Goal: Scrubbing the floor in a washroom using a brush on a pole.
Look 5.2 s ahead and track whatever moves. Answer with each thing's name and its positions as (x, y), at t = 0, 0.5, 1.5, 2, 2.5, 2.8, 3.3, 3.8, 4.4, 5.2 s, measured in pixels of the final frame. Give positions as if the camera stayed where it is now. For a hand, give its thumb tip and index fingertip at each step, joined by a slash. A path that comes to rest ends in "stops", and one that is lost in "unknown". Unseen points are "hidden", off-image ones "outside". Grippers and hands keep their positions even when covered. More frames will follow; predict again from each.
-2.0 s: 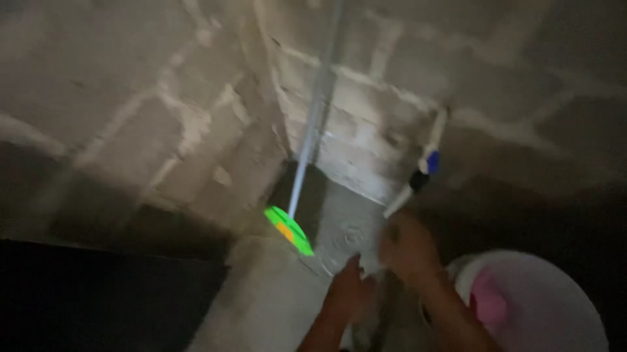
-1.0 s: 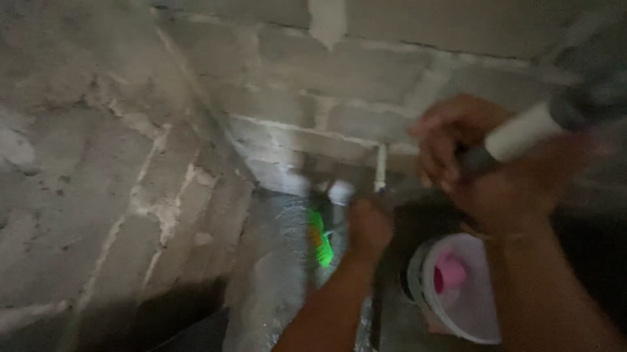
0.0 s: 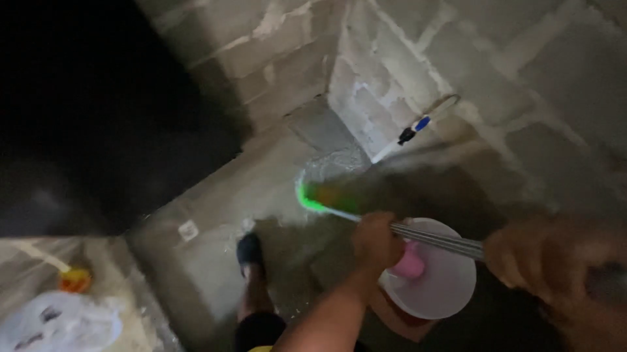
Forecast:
green scrub brush on a metal pole: (411, 233) (420, 231) (447, 202) (427, 202) (442, 217) (460, 200) (407, 214) (476, 199) (485, 215) (467, 230)
left hand: (409, 224)/(393, 229) (413, 220)/(406, 222) (435, 203)/(425, 205) (410, 219)/(396, 219) (419, 223)/(410, 221) (440, 204)/(436, 200) (394, 221)/(386, 219) (459, 205)/(453, 199) (469, 212)/(460, 214) (448, 229)/(445, 226)

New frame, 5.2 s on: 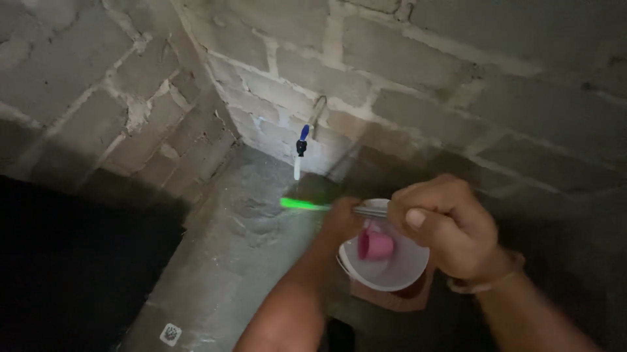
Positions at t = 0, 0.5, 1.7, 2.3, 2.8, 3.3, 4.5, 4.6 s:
green scrub brush on a metal pole: (362, 209) (338, 243) outside (257, 275) (169, 335) outside outside outside
left hand: (365, 210)/(363, 208) (345, 243)/(339, 241) (221, 330)/(218, 343) (321, 243)/(319, 245) (242, 297)/(237, 282) outside outside (39, 343)/(60, 340)
right hand: (415, 213)/(434, 236) (438, 159)/(445, 195) outside outside outside outside outside outside

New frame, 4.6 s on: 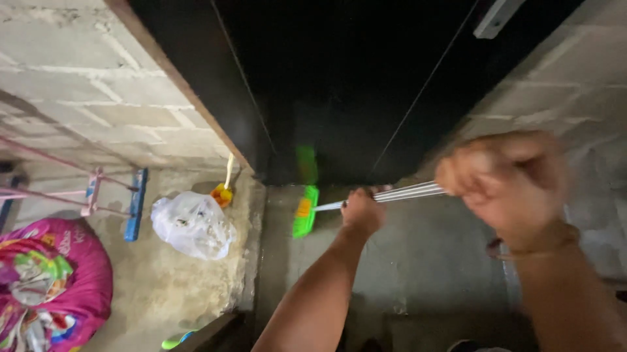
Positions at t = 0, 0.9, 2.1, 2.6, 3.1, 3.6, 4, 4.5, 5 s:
green scrub brush on a metal pole: (377, 197) (563, 216) outside outside outside outside outside (513, 300) (565, 322)
left hand: (387, 191)/(380, 197) (589, 221)/(597, 217) (593, 242)/(569, 233) outside outside outside (592, 303)/(576, 293) (491, 283)/(482, 286) (538, 278)/(514, 281)
right hand: (503, 147)/(503, 184) (609, 215)/(622, 242) outside outside outside outside outside outside outside

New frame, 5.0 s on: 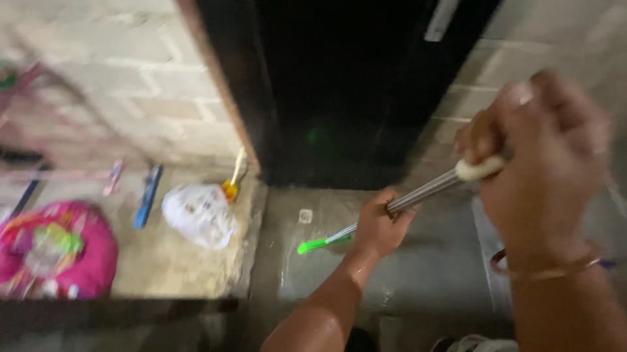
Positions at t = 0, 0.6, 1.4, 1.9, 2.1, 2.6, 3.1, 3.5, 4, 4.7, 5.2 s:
green scrub brush on a metal pole: (397, 205) outside outside outside (279, 325) (322, 270) (293, 327) (311, 253) (353, 257) (425, 243) outside
left hand: (414, 208)/(401, 215) (273, 314)/(265, 321) (269, 300)/(276, 307) (274, 338)/(269, 340) (291, 307)/(288, 308) (330, 245)/(319, 251) (298, 324)/(280, 317) (314, 234)/(311, 230) (347, 255)/(337, 260) (426, 250)/(403, 256) outside
right hand: (506, 93)/(504, 141) (220, 218)/(264, 261) outside (231, 277)/(255, 310) (245, 271)/(289, 296) (350, 203)/(376, 237) (291, 253)/(315, 283) (327, 239)/(366, 258) (368, 142)/(385, 173) (586, 152)/(535, 190) outside

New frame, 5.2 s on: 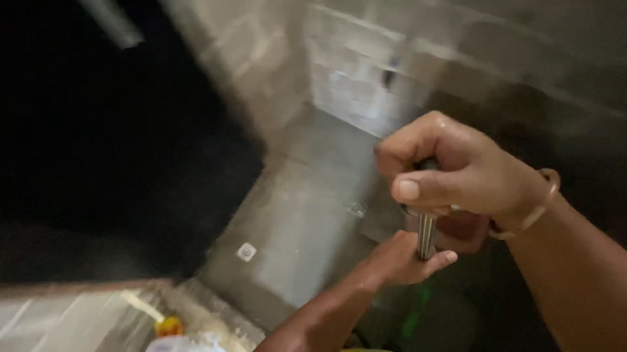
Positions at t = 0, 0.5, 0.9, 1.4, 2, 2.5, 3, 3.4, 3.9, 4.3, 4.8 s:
green scrub brush on a metal pole: (425, 240) (466, 292) (421, 230) (376, 286) (206, 214) (178, 246) (188, 260) (237, 285) (189, 221) (222, 245) (202, 227)
left hand: (454, 256)/(434, 259) (499, 272)/(493, 265) (401, 243)/(392, 236) (393, 244)/(383, 247) (254, 212)/(251, 225) (210, 234)/(219, 240) (223, 264)/(228, 272) (263, 288)/(269, 296) (206, 223)/(205, 233) (248, 252)/(257, 272) (218, 225)/(220, 236)
right hand: (405, 184)/(430, 198) (476, 275)/(498, 273) (514, 237)/(525, 247) (293, 238)/(345, 231) (59, 131)/(137, 159) (26, 228)/(87, 219) outside/(41, 202) (113, 265)/(152, 256) (28, 197)/(101, 177) (69, 193)/(123, 195) (53, 203)/(126, 179)

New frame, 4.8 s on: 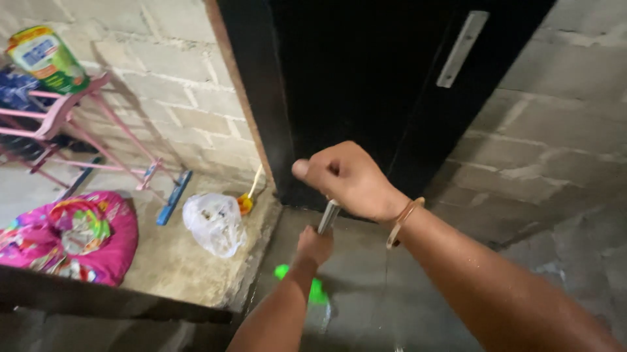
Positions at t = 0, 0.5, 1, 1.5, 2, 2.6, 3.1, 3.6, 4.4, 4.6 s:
green scrub brush on a metal pole: (322, 229) (436, 190) (496, 179) (520, 186) (446, 201) (347, 174) (279, 185) (249, 190) (256, 190) (252, 202)
left hand: (330, 228)/(322, 232) (445, 202)/(421, 206) (506, 214)/(482, 215) (536, 243)/(542, 233) (450, 221)/(448, 220) (348, 196)/(350, 189) (297, 206)/(303, 197) (282, 213)/(288, 205) (289, 211)/(296, 200) (287, 215)/(296, 204)
right hand: (302, 161)/(335, 189) (526, 61)/(498, 99) (619, 40)/(578, 80) (512, 153)/(512, 169) (470, 169)/(466, 176) (329, 153)/(344, 166) (243, 175)/(263, 183) (214, 184)/(228, 190) (226, 184)/(235, 188) (227, 195)/(239, 202)

